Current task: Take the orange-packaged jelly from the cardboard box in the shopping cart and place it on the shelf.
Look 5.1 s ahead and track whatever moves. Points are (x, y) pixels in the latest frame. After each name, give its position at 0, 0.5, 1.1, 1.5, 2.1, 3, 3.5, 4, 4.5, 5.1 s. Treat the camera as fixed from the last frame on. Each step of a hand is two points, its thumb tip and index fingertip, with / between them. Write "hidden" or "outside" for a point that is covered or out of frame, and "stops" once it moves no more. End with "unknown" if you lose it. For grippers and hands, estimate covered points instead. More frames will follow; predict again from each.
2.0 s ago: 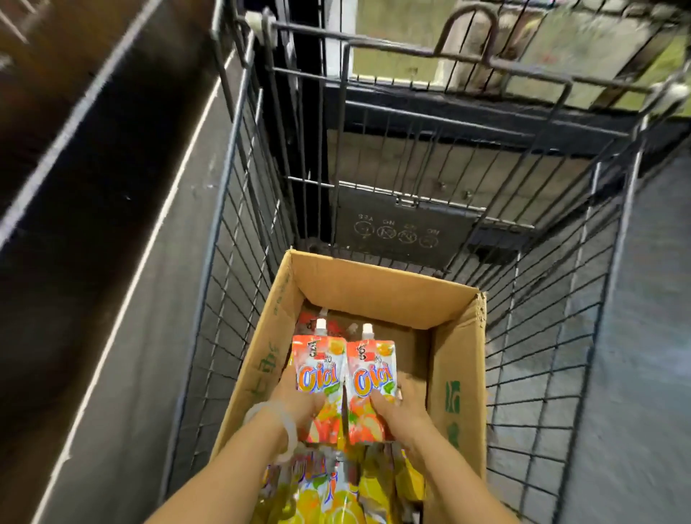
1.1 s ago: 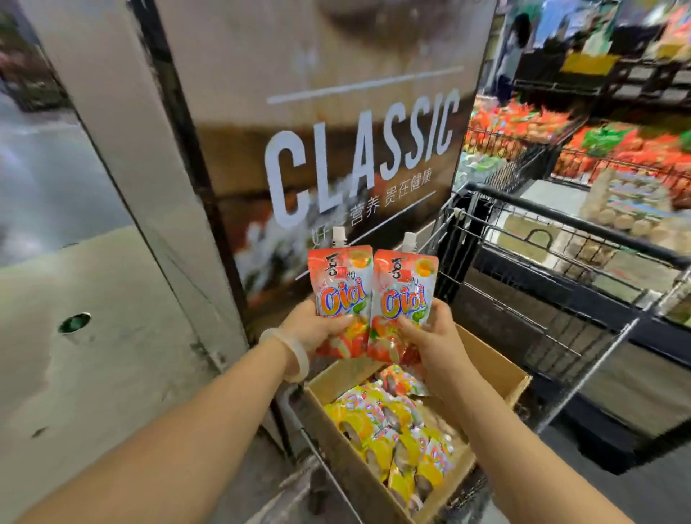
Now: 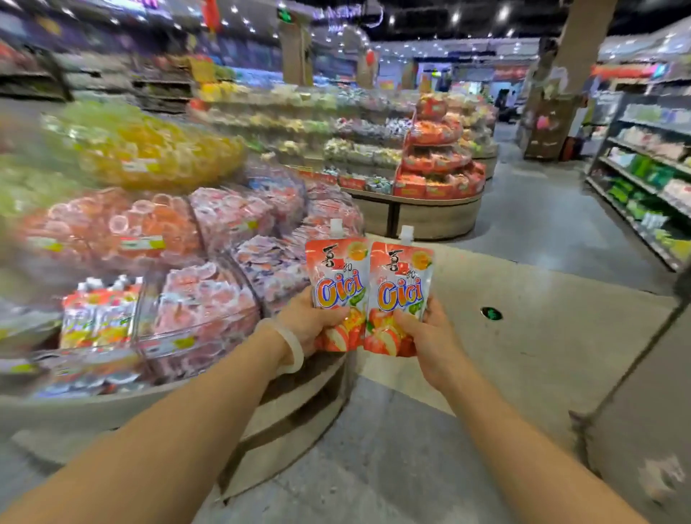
orange jelly pouch: (338, 293) (96, 279) (33, 275) (69, 312) (71, 316) (47, 306) hidden hidden hidden hidden
orange jelly pouch: (397, 298) (159, 270) (93, 272) (107, 310) (117, 320) (84, 298) hidden hidden hidden hidden
left hand: (351, 312)/(351, 297) (123, 299)/(122, 292) (51, 296)/(43, 289) (78, 328)/(82, 322) (74, 341)/(73, 304) (129, 306)/(142, 268) (323, 409)/(355, 362) outside outside outside
right hand: (390, 309)/(400, 292) (163, 285)/(163, 266) (95, 283)/(101, 271) (113, 322)/(117, 315) (105, 336)/(148, 319) (130, 304)/(155, 271) (345, 444)/(394, 401) outside outside outside

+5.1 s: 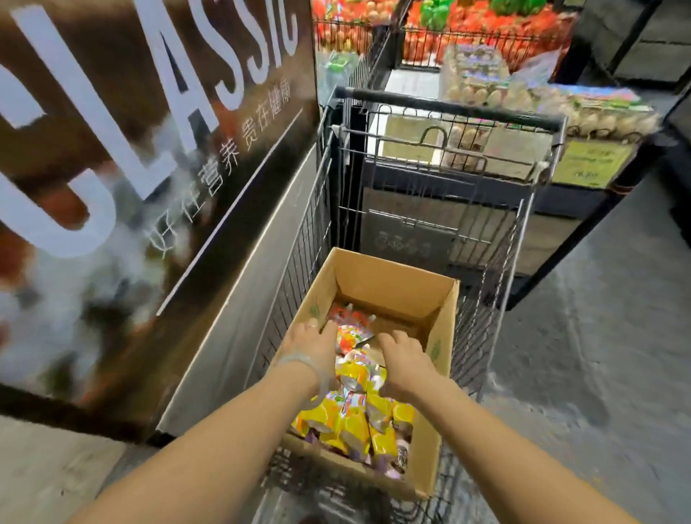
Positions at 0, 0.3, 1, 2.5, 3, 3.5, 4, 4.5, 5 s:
orange jelly pouch: hidden (339, 306) (338, 317) (286, 350) outside hidden hidden hidden hidden
orange jelly pouch: (349, 334) (349, 334) (357, 332) (353, 325) outside hidden hidden hidden hidden
left hand: (340, 383)/(330, 334) (339, 352)/(335, 325) (337, 330)/(329, 326) (311, 349)/(291, 340) outside unknown
right hand: (377, 388)/(381, 339) (371, 366)/(375, 338) (345, 328)/(366, 340) (347, 336)/(338, 315) outside unknown

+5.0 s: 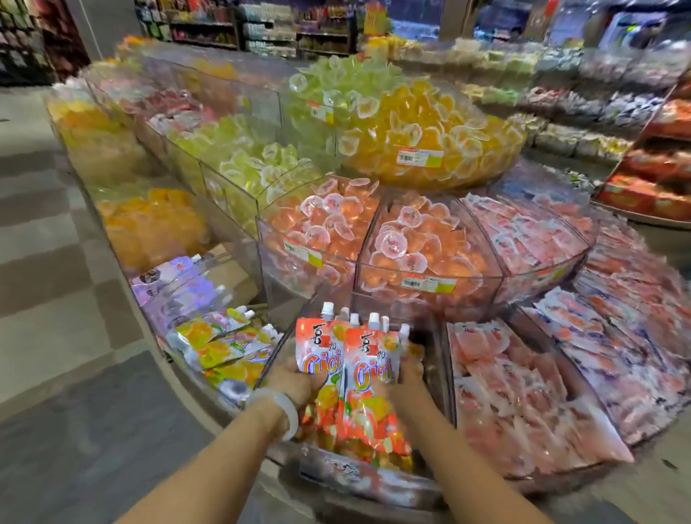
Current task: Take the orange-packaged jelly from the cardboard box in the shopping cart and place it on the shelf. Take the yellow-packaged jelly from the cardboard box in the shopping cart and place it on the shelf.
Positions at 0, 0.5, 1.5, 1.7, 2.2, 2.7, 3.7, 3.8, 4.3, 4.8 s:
orange jelly pouch: (321, 373) (317, 380) (307, 374) (305, 373) (308, 377) hidden hidden hidden hidden hidden
orange jelly pouch: (370, 384) (358, 402) (341, 401) (339, 401) (341, 379) hidden hidden hidden hidden hidden
left hand: (331, 377)/(325, 365) (321, 383)/(313, 381) (315, 386)/(318, 354) (312, 395)/(322, 362) (424, 397)/(438, 338) outside unknown
right hand: (364, 381)/(378, 359) (364, 401)/(377, 393) (329, 416)/(364, 364) (328, 411)/(366, 364) (437, 402)/(461, 346) outside unknown

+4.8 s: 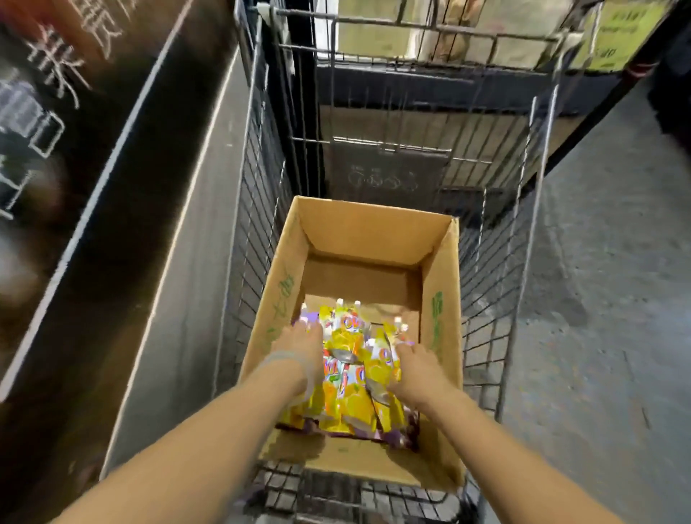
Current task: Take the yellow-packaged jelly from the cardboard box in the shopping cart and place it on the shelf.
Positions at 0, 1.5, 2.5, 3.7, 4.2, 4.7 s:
yellow jelly pouch: (345, 336) (337, 355) (288, 271) hidden hidden hidden
yellow jelly pouch: (381, 359) (380, 349) (350, 252) hidden hidden hidden
left hand: (317, 365)/(314, 328) (341, 368)/(319, 348) (318, 296)/(299, 272) unknown
right hand: (380, 380)/(396, 347) (368, 343)/(392, 335) (354, 259)/(352, 230) unknown

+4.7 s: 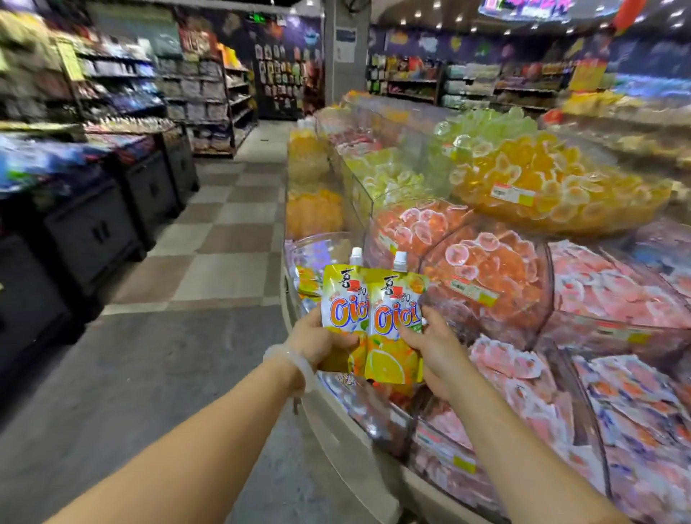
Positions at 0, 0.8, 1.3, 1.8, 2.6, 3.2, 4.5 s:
yellow jelly pouch: (345, 318) (309, 221) (335, 240) (345, 262) (332, 239) hidden hidden
yellow jelly pouch: (395, 325) (338, 234) (352, 253) (352, 266) (341, 247) hidden hidden
left hand: (358, 344)/(357, 313) (312, 236)/(319, 226) (340, 250)/(343, 249) (342, 265)/(346, 270) (353, 258)/(374, 248) (308, 500)/(372, 514) unknown
right hand: (394, 326)/(401, 306) (340, 240)/(347, 230) (356, 258)/(363, 255) (352, 277)/(358, 272) (354, 262)/(374, 259) outside unknown

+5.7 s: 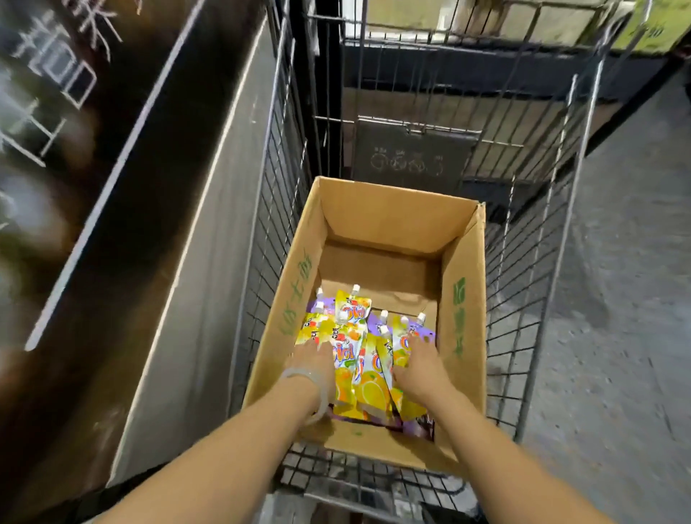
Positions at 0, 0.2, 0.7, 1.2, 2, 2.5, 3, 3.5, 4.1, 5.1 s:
yellow jelly pouch: (343, 354) (343, 354) (347, 355) (335, 334) outside hidden hidden hidden hidden hidden
yellow jelly pouch: (407, 357) (407, 357) (386, 369) (382, 331) outside hidden hidden hidden hidden hidden
left hand: (322, 387)/(322, 349) (338, 361)/(319, 346) (346, 361)/(325, 358) (338, 341)/(332, 325) outside unknown
right hand: (391, 365)/(408, 338) (399, 347)/(412, 337) (370, 377)/(393, 371) (376, 327)/(382, 318) outside unknown

